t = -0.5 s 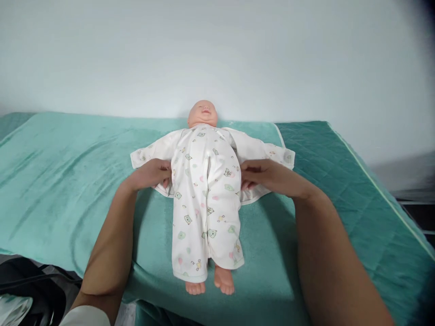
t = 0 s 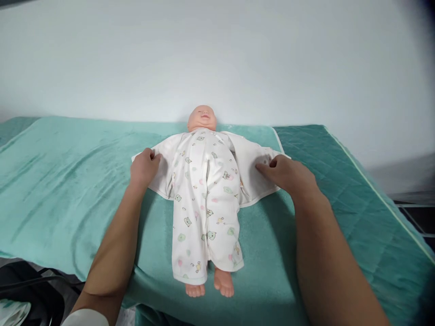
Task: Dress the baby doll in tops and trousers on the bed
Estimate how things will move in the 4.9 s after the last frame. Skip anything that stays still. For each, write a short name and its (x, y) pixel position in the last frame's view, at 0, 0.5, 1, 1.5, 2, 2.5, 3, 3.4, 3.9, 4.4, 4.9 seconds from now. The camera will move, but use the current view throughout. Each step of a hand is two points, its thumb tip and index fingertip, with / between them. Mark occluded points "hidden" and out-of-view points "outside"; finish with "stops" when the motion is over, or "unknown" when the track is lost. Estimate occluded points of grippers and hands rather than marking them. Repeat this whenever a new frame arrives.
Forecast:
white baby top with pastel print: (228, 160) (210, 157) (202, 160) (201, 161) (206, 160) (204, 164) stops
left hand: (159, 155)/(154, 161) (165, 166)/(171, 165) (189, 160)/(186, 152) (188, 152)/(185, 156) (188, 152)/(192, 149) (196, 137)/(202, 131) (202, 131)/(204, 135) (198, 124)/(200, 127) (201, 127)/(203, 127) (205, 126)/(205, 128) (199, 133)/(201, 128)
right hand: (259, 165)/(270, 171) (222, 189)/(226, 193) (206, 186)/(217, 186) (211, 178)/(217, 178) (214, 170)/(216, 172) (220, 147)/(222, 154) (209, 132)/(211, 137) (207, 128)/(206, 131) (205, 129)/(204, 131) (201, 138)/(202, 134) (200, 141)/(201, 132)

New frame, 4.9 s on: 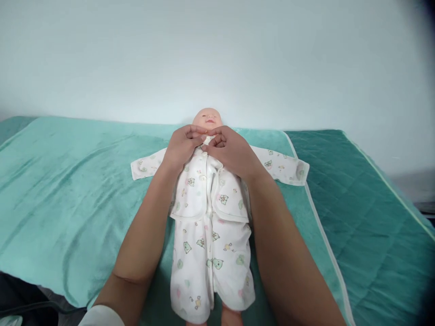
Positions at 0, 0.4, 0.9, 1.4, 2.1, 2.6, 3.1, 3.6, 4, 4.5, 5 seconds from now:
left hand: (205, 139)/(207, 134) (207, 141)/(211, 136) (205, 140)/(213, 137) (201, 139)/(208, 135) (208, 157)/(211, 158) (207, 151)/(207, 157) (209, 154)/(208, 160) (213, 150)/(213, 160) (209, 151)/(211, 160) (214, 157)/(214, 163) (206, 163)/(210, 163)
right hand: (206, 149)/(208, 138) (216, 135)/(214, 143) (219, 133)/(219, 148) (212, 141)/(210, 146) (216, 167)/(219, 162) (221, 157)/(219, 159) (219, 157)/(217, 154) (219, 157)/(216, 151) (215, 163)/(216, 155) (211, 168)/(214, 157) (210, 174)/(211, 161)

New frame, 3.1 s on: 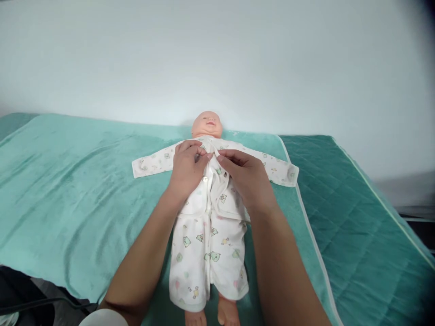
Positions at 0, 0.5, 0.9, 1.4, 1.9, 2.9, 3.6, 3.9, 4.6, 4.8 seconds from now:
left hand: (209, 154)/(208, 160) (212, 151)/(212, 160) (209, 152)/(210, 160) (213, 157)/(213, 163) (206, 162)/(209, 163) (207, 183)/(205, 187) (211, 179)/(211, 184) (210, 180)/(211, 186) (206, 185)/(209, 189) (205, 186)/(209, 189)
right hand: (218, 157)/(216, 154) (218, 157)/(215, 152) (214, 162)/(215, 155) (210, 167)/(213, 157) (209, 173)/(210, 160) (213, 177)/(222, 190) (217, 178)/(219, 190) (219, 174)/(219, 186) (217, 176)/(216, 184) (216, 177)/(216, 185)

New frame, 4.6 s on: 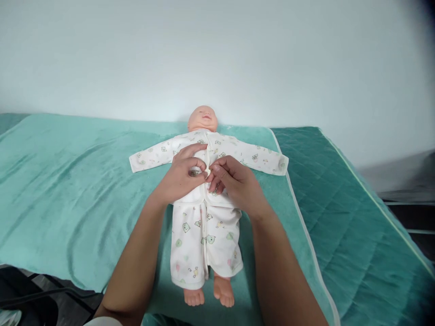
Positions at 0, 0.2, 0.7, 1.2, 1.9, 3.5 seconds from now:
left hand: (203, 174)/(205, 177) (202, 175)/(205, 178) (202, 173)/(205, 179) (203, 175)/(204, 179) (200, 159)/(213, 146) (195, 146)/(199, 136)
right hand: (212, 164)/(212, 173) (211, 166)/(212, 173) (210, 170)/(213, 174) (209, 175)/(214, 174) (212, 164)/(208, 150) (229, 147)/(228, 139)

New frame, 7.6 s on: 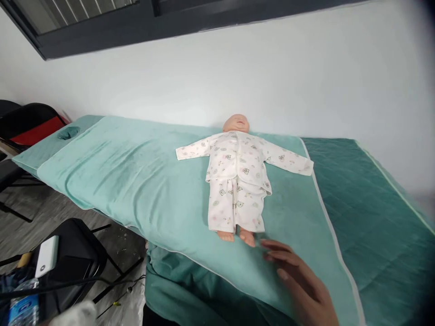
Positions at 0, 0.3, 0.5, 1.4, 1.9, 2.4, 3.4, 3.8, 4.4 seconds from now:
white baby garment with teal print: hidden hidden (219, 271) (312, 193) (322, 200) stops
right hand: (276, 272)/(265, 260) outside/(197, 299) (224, 273)/(208, 241) (304, 203)/(308, 185) (250, 147)/(252, 134) (246, 136)/(242, 132) (244, 137)/(239, 135) (244, 136)/(237, 135) (244, 138)/(240, 129)

